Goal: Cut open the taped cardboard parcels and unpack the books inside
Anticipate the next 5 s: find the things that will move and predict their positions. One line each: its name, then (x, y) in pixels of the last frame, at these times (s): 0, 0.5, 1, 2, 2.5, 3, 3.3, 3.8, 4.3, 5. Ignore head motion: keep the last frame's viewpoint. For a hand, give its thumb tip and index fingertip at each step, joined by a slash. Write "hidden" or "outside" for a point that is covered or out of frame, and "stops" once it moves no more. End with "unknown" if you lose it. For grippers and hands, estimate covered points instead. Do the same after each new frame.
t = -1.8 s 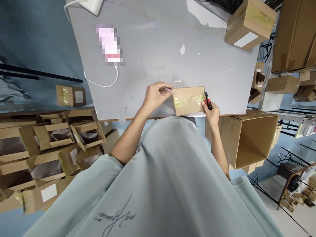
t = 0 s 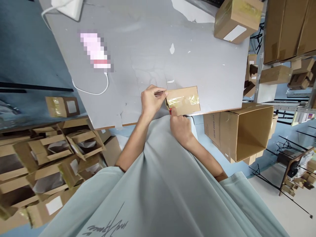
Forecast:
red and black utility knife: (170, 110) (170, 111) (172, 114) (170, 114) (175, 116) (177, 112) (177, 112) (174, 116) (204, 109) (202, 102)
left hand: (167, 94)/(167, 92) (166, 94)/(167, 92) (167, 93)/(167, 91) (164, 92)/(164, 91) (165, 93)/(164, 92) (171, 94)/(167, 91) (171, 94)/(169, 91) (171, 94)/(168, 91) (195, 107)/(199, 100) (196, 108)/(200, 99)
right hand: (176, 120)/(175, 108) (174, 123)/(174, 110) (177, 124)/(177, 112) (172, 118)/(171, 109) (176, 120)/(175, 110) (180, 116)/(177, 106) (180, 115)/(177, 108) (178, 122)/(176, 113) (204, 112)/(204, 103) (201, 105)/(202, 95)

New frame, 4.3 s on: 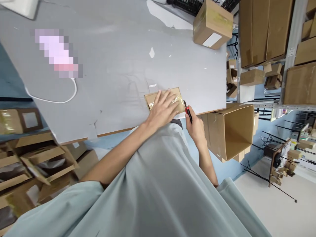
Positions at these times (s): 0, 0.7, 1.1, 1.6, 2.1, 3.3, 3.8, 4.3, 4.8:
red and black utility knife: (188, 112) (185, 105) (184, 103) (186, 111) (187, 118) hidden (162, 107) (161, 107) (156, 106)
left hand: (178, 111)/(181, 103) (179, 111)/(183, 102) (180, 112)/(183, 102) (180, 111)/(184, 106) (178, 110)/(183, 106) (145, 105)/(147, 98) (150, 111)/(150, 100) stops
right hand: (187, 115)/(187, 106) (184, 108)/(185, 98) (185, 108)/(186, 99) (188, 114)/(189, 107) (187, 122)/(189, 114) unknown

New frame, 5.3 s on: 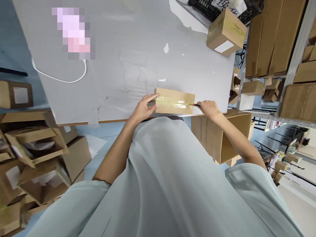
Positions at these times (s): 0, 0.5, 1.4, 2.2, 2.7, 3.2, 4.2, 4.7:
red and black utility knife: (197, 105) (213, 104) (198, 103) (196, 107) (172, 114) (169, 115) (200, 117) (195, 109)
left hand: (159, 105)/(159, 95) (152, 103)/(152, 93) unknown
right hand: (198, 106)/(199, 105) (209, 106)/(211, 107) (193, 103)/(194, 107) (192, 109)/(192, 104) (171, 117)/(173, 110) (170, 122)/(171, 114) (199, 118)/(200, 113) (196, 111)/(197, 106)

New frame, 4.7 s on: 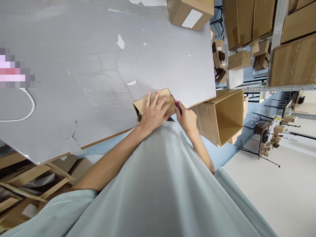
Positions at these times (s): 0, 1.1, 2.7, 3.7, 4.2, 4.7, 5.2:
small taped cardboard box: (155, 106) (163, 107) (159, 90) (160, 88) (160, 86) (163, 87) (160, 88)
red and black utility knife: (178, 106) (191, 99) hidden (190, 96) stops
left hand: (174, 113)/(175, 103) (156, 107)/(149, 96) (136, 89)/(134, 91) (144, 116)/(150, 116) (154, 103)/(151, 96) (144, 101)/(142, 91) (118, 105)/(116, 95)
right hand: (177, 109)/(178, 102) (189, 102)/(190, 100) (178, 86)/(175, 83) (165, 63)/(166, 68) (164, 89)/(160, 86) (174, 93)/(168, 85) (186, 87)/(181, 80)

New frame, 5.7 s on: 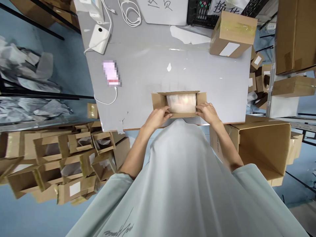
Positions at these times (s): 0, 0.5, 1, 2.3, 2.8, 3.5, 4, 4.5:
small taped cardboard box: (179, 105) (180, 103) (179, 104) (179, 104) (179, 104) (185, 107) (183, 105) (182, 107)
yellow book with green title panel: (182, 103) (183, 101) (182, 103) (175, 103) (176, 101) (180, 103) (183, 108) (205, 90)
left hand: (170, 115)/(172, 109) (181, 109)/(177, 104) (183, 112)/(182, 102) (171, 109)/(172, 102) (172, 108)/(174, 100) (177, 124)/(180, 120) (168, 119)/(176, 118) (179, 115)/(175, 103)
right hand: (196, 112)/(194, 110) (188, 107)/(192, 102) (188, 102)/(193, 98) (175, 107)/(177, 103) (178, 106)/(179, 108) (182, 108)/(183, 109) (194, 109)/(190, 109) (225, 105)/(222, 102)

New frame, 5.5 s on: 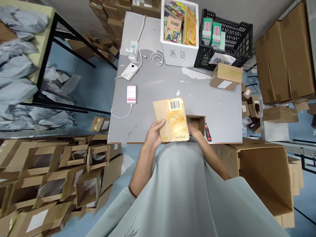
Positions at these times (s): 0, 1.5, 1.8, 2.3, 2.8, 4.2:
yellow book with green title panel: (171, 120) (180, 122) (176, 124) (169, 128) (174, 129) (187, 130)
left hand: (166, 120)/(167, 117) (170, 125)/(173, 125) (164, 127)/(168, 127) (155, 130)/(161, 130) (165, 127)/(164, 120) (187, 138)/(189, 131)
right hand: (181, 127)/(181, 126) (199, 122)/(199, 113) (184, 126)/(186, 123) (176, 132)/(179, 130) (179, 131)/(183, 132) (191, 140)/(188, 133)

